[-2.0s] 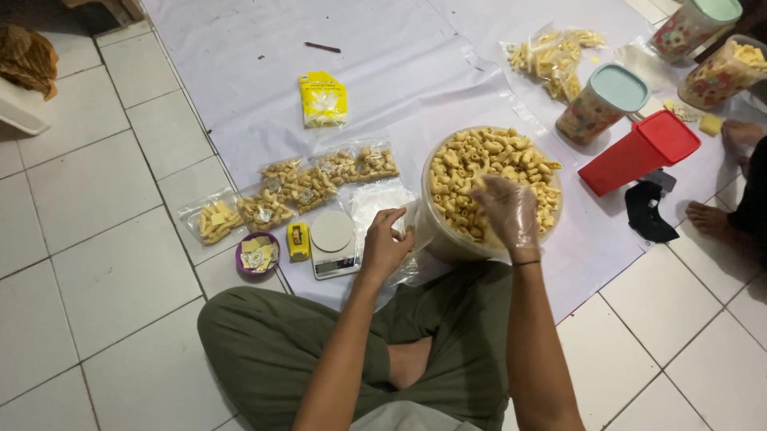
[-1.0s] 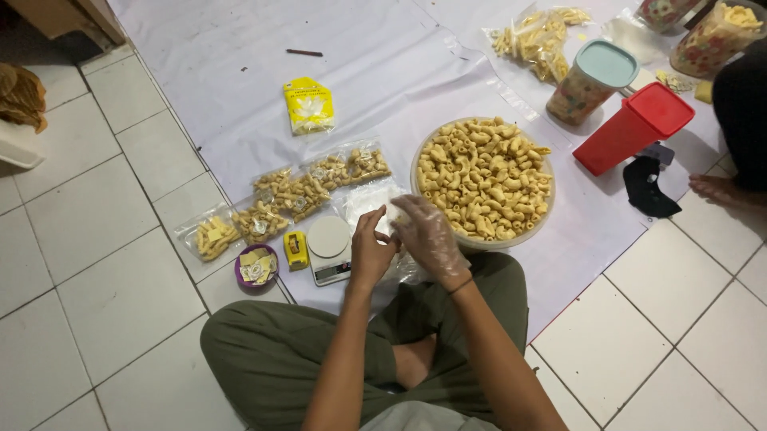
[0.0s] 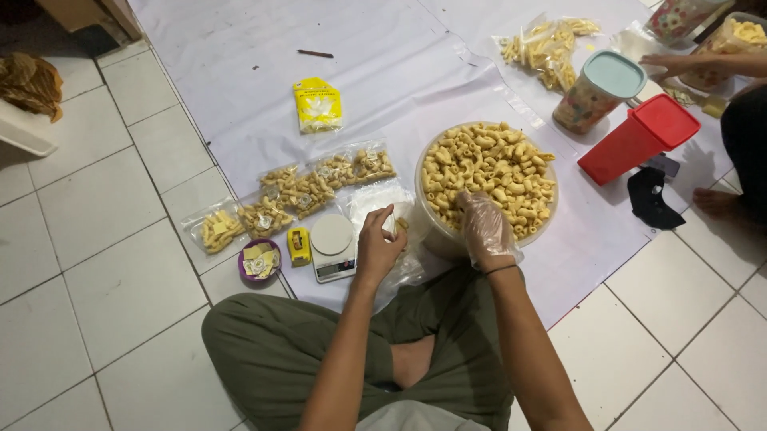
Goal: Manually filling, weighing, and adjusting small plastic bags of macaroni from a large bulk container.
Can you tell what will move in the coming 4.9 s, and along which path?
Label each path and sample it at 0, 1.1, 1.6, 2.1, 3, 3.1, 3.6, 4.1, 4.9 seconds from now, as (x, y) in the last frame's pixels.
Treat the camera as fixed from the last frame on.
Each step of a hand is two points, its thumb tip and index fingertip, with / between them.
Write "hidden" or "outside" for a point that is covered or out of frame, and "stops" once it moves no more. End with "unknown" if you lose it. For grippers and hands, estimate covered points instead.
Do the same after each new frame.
small clear plastic bag of macaroni: (404, 231) (390, 235) (393, 237) (378, 238) (358, 246) (357, 242) (354, 238) (356, 243) (328, 244)
left hand: (401, 236)/(391, 207) (393, 237)/(384, 208) (397, 239)/(390, 208) (379, 234)/(375, 203) (367, 227)/(365, 217) (360, 219)/(360, 217) (345, 204)/(325, 176) (375, 250)/(367, 225) (261, 251)/(256, 241)
right hand: (461, 211)/(458, 205) (476, 192)/(475, 187) (402, 223)/(396, 215) (399, 224)/(382, 211) (373, 222)/(370, 219) (372, 210)/(373, 190) (383, 208)/(368, 201) (392, 201)/(385, 188) (351, 226)/(350, 225)

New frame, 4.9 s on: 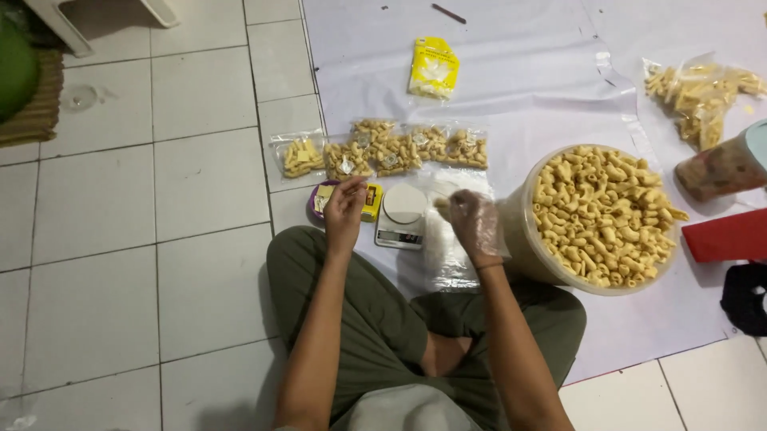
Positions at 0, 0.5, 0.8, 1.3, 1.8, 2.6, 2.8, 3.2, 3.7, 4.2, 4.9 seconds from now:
small clear plastic bag of macaroni: (448, 206) (407, 205) (404, 205) (404, 205) (404, 205) (404, 205) (404, 205) (437, 181) (492, 284) (467, 228) (475, 224)
left hand: (366, 190)/(363, 179) (365, 191)/(365, 182) (370, 192)/(369, 183) (370, 195)/(370, 186) (369, 196)/(370, 187) (351, 193)/(351, 184) (362, 194)/(363, 185) (413, 183)/(415, 175) (470, 248)/(480, 238) (475, 223)/(483, 209) (474, 209)/(479, 202)
right hand: (453, 199)/(451, 198) (438, 199)/(442, 199) (438, 201)/(441, 199) (455, 216)/(472, 212) (462, 215)/(478, 209) (446, 196)/(459, 188) (443, 193)/(446, 194) (440, 200)/(432, 204) (513, 276)/(503, 264) (614, 237)/(652, 225) (546, 207)/(557, 180)

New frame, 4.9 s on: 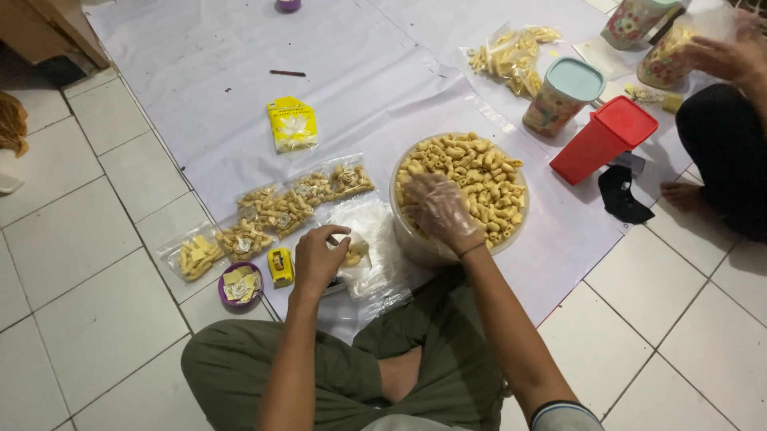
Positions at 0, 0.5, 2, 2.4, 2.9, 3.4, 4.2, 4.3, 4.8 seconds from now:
small clear plastic bag of macaroni: (354, 254) (355, 247) (366, 247) (376, 243) (375, 258) (369, 258) (334, 248) (323, 259) (291, 273)
left hand: (345, 241)/(348, 232) (343, 248)/(347, 226) (357, 237)/(367, 221) (368, 249)/(372, 220) (376, 248)/(371, 220) (373, 247)/(366, 217) (338, 251)/(333, 221) (328, 256)/(330, 229) (252, 261)/(249, 248)
right hand: (405, 212)/(402, 186) (429, 213)/(431, 199) (444, 202)/(430, 210) (449, 196)/(444, 192) (380, 236)/(372, 226) (381, 237)/(372, 226) (371, 245)/(348, 234) (365, 254)/(343, 243) (315, 250)/(316, 248)

